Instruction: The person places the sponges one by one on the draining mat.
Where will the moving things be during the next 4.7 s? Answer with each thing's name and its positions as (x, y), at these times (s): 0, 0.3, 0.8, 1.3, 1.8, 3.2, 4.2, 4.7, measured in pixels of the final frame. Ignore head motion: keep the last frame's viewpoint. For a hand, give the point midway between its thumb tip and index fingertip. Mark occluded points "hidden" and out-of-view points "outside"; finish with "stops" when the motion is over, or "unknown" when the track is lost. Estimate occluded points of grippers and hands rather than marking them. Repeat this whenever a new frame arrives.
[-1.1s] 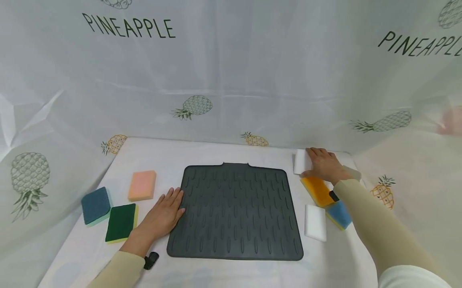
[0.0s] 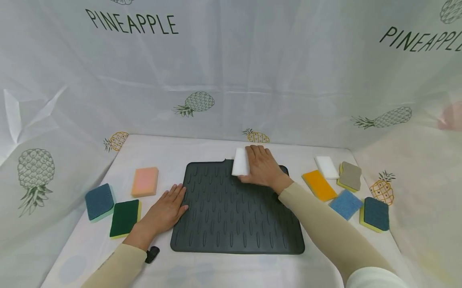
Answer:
white sponge: (241, 162) (221, 169) (204, 173) (199, 175) stops
right hand: (244, 162) (223, 169) (205, 174) (199, 175) (198, 177) (297, 159) (337, 168) (335, 167)

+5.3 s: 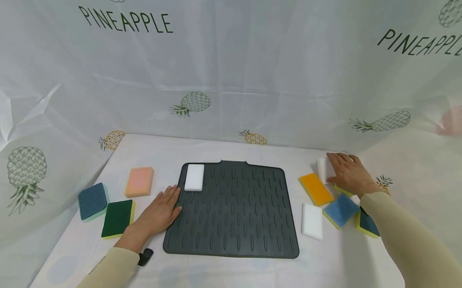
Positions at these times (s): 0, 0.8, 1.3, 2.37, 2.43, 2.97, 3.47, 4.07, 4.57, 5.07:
white sponge: (323, 170) (325, 164) (310, 160) (231, 169) (227, 170) (215, 176) stops
right hand: (332, 170) (335, 167) (320, 162) (235, 170) (231, 171) (217, 176) (216, 177) (216, 178) (226, 176) (284, 178)

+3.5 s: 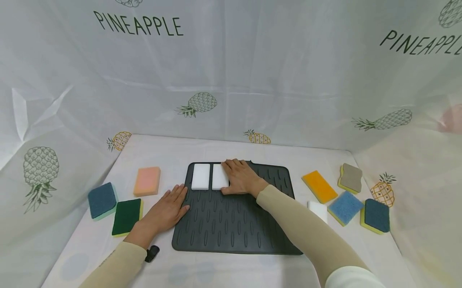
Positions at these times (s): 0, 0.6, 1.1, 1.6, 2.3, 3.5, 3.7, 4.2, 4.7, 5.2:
orange sponge: (319, 187) (319, 187) (319, 187) (319, 187) (319, 186) (319, 181) (319, 182) (314, 175) (298, 171) (280, 171)
right hand: (222, 176) (222, 177) (232, 175) (289, 176) (330, 194) (327, 183) (326, 184) (320, 177) (304, 173) (284, 172)

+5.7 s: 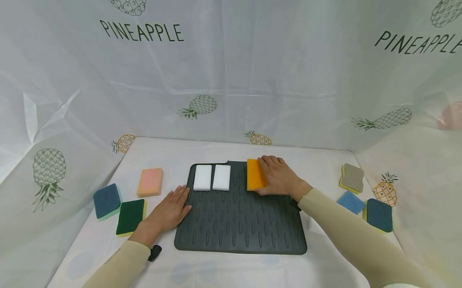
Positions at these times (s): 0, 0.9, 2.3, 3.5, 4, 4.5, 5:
orange sponge: (256, 174) (240, 177) stops
gray and yellow sponge: (352, 178) (352, 178) (352, 178) (352, 176) (353, 176) (349, 177) (335, 167)
right hand: (259, 175) (242, 176) (305, 167) (365, 178) (366, 180) (362, 181) (346, 171)

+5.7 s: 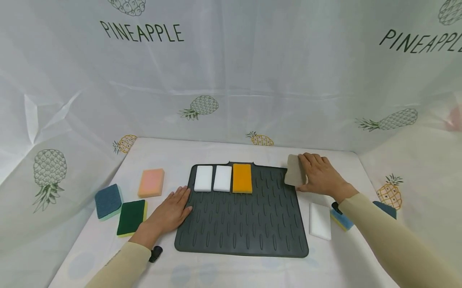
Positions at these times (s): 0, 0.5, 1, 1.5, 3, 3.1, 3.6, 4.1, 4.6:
gray and yellow sponge: (295, 171) (268, 177) (263, 178) stops
right hand: (302, 173) (273, 179) (266, 180) (265, 180) (312, 183) (321, 187) (328, 217) (329, 222) (330, 227)

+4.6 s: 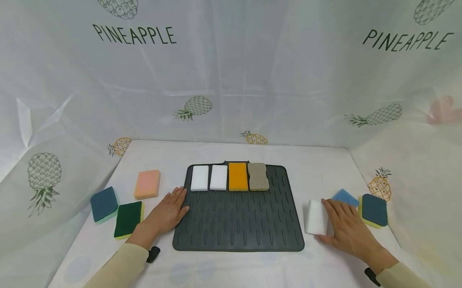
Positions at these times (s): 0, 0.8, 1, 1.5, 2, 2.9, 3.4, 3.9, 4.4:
white sponge: (316, 218) (289, 178) (282, 177) (277, 178) stops
right hand: (323, 220) (295, 180) (288, 179) (282, 178) (281, 179) (301, 178) (340, 201) (345, 207) (350, 206)

